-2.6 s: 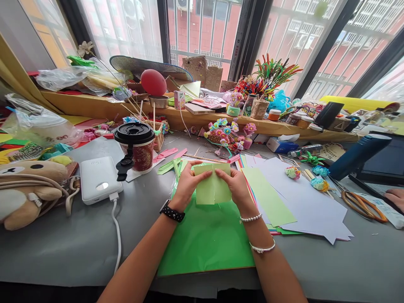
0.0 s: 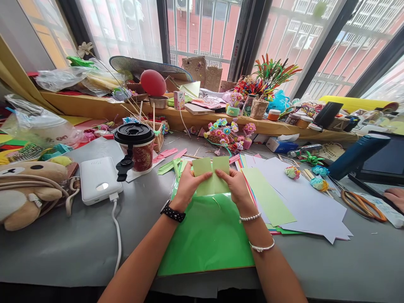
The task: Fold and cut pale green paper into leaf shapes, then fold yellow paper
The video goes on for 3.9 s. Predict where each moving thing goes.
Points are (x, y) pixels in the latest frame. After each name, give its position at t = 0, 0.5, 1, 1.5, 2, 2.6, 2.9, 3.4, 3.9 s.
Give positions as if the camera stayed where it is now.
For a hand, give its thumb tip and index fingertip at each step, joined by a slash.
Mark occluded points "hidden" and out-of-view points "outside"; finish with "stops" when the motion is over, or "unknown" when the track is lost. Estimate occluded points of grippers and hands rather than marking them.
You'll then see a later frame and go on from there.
pale green paper piece: (220, 178) (220, 172) (224, 168) (229, 164) (233, 159) (214, 169) (211, 164) (201, 166) (217, 185)
pale green paper piece: hidden hidden (197, 169) (202, 177) (196, 163) stops
left hand: (214, 172)/(204, 163) (213, 172)/(202, 163) (208, 168)/(195, 161) (204, 172)/(203, 167) (197, 166)/(188, 151) (207, 169)/(206, 170) (200, 161)/(204, 168) (204, 165)/(205, 167) (219, 185)/(220, 186)
right hand: (217, 171)/(216, 172) (216, 172)/(215, 172) (219, 170)/(219, 171) (231, 163)/(228, 164) (235, 161)/(234, 165) (223, 168)/(221, 165) (223, 169)/(219, 163) (219, 175)/(208, 169) (215, 173)/(213, 174)

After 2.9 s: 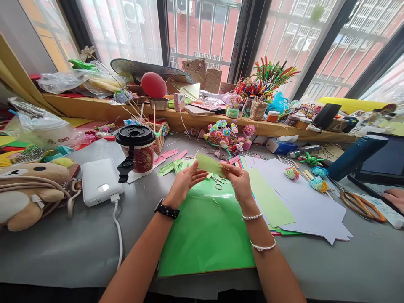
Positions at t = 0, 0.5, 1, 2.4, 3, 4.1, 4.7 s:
pale green paper piece: (211, 165) (201, 167) (217, 186) (217, 189) (209, 177) (204, 168) (209, 175)
left hand: (200, 163)/(205, 169) (205, 167)/(205, 168) (219, 186)/(220, 187) (218, 183)/(218, 185) (210, 173)/(209, 175) (204, 166)/(202, 168) (210, 171)/(209, 173)
right hand: (223, 170)/(219, 164) (219, 177)/(208, 170) (215, 174)/(213, 175) (217, 172)/(215, 173) (212, 177)/(211, 180) (210, 178)/(212, 182) (214, 175)/(213, 177)

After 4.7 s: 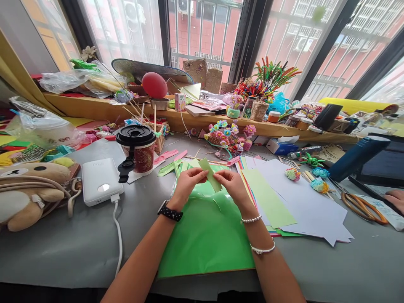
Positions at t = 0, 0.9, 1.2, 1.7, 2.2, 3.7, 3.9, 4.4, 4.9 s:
pale green paper piece: (210, 175) (199, 168) (204, 174) (213, 185) (214, 187) (208, 175) (207, 173) (209, 179) (210, 175)
left hand: (211, 172)/(210, 173) (203, 166)/(202, 165) (208, 172)/(208, 171) (215, 178)/(215, 183) (217, 181)/(215, 184) (201, 170)/(202, 172) (199, 168)/(199, 170) (209, 178)/(210, 180) (203, 174)/(205, 175)
right hand: (215, 175)/(213, 178) (215, 177)/(213, 180) (218, 173)/(216, 174) (217, 173)/(216, 175) (216, 173)/(217, 176) (222, 175)/(217, 176) (227, 170)/(223, 168) (213, 180)/(210, 182) (219, 175)/(216, 176)

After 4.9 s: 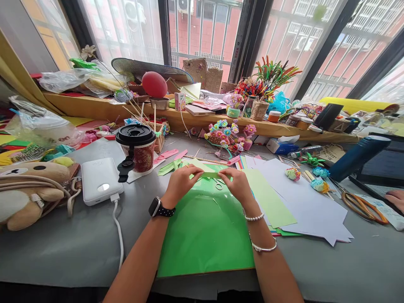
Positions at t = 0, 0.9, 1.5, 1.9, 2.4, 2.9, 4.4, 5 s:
pale green paper piece: (210, 175) (209, 178) (212, 174) (211, 178) (209, 176) (210, 174) (213, 162) (214, 175)
left hand: (202, 173)/(204, 174) (207, 177)/(209, 179) (203, 175)/(205, 176) (205, 175)/(206, 177) (203, 171)/(204, 168) (201, 172)/(202, 174) (204, 170)/(204, 168) (217, 185)/(215, 174)
right hand: (218, 175)/(216, 176) (215, 179)/(212, 179) (229, 169)/(226, 170) (216, 177)/(214, 179) (218, 176)/(215, 177) (229, 171)/(226, 173) (221, 171)/(219, 165) (213, 177)/(211, 175)

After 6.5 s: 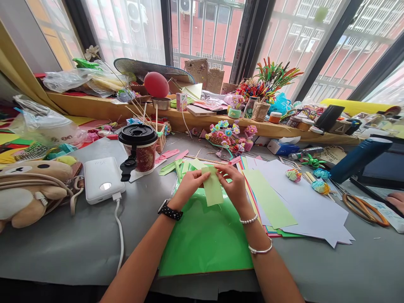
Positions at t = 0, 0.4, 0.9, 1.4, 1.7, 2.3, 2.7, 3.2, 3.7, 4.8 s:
pale green paper piece: (212, 186) (211, 185) (208, 186) (211, 191) (211, 191) (210, 193) (208, 192) (207, 190) (206, 194) (211, 163)
left hand: (213, 173)/(213, 176) (212, 170)/(211, 177) (211, 172)/(212, 174) (214, 178)/(216, 181) (214, 178)/(215, 182) (217, 179)/(216, 184) (217, 179)/(216, 184) (215, 177)/(214, 184) (217, 182)/(214, 190) (208, 168)/(203, 165)
right hand: (219, 173)/(213, 167) (218, 174)/(209, 168) (216, 175)/(209, 170) (216, 174)/(215, 177) (216, 174)/(215, 176) (217, 173)/(217, 177) (217, 172)/(219, 178) (216, 173)/(220, 183) (218, 173)/(221, 182) (225, 169)/(227, 169)

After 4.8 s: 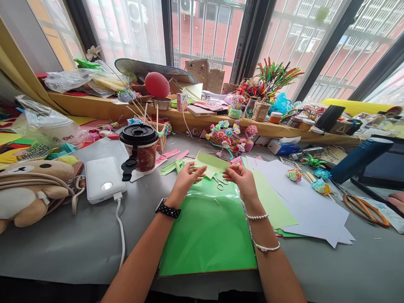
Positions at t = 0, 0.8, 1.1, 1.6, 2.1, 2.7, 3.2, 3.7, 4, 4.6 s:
pale green paper piece: (211, 163) (204, 160) (206, 161) (210, 160) (214, 162) (215, 162) (215, 163) (217, 162) (217, 162) (213, 162)
left hand: (209, 168)/(204, 165) (208, 171)/(208, 174) (209, 173)/(207, 178) (211, 173)/(207, 167) (213, 177)/(205, 164) (211, 174)/(204, 166) (211, 175)/(204, 166) (214, 176)/(206, 165) stops
right hand: (226, 169)/(227, 169) (223, 173)/(220, 165) (222, 177)/(212, 174) (216, 178)/(211, 175) (214, 179)/(213, 179) (220, 179)/(213, 176) (217, 180)/(213, 176) (217, 175)/(216, 176) stops

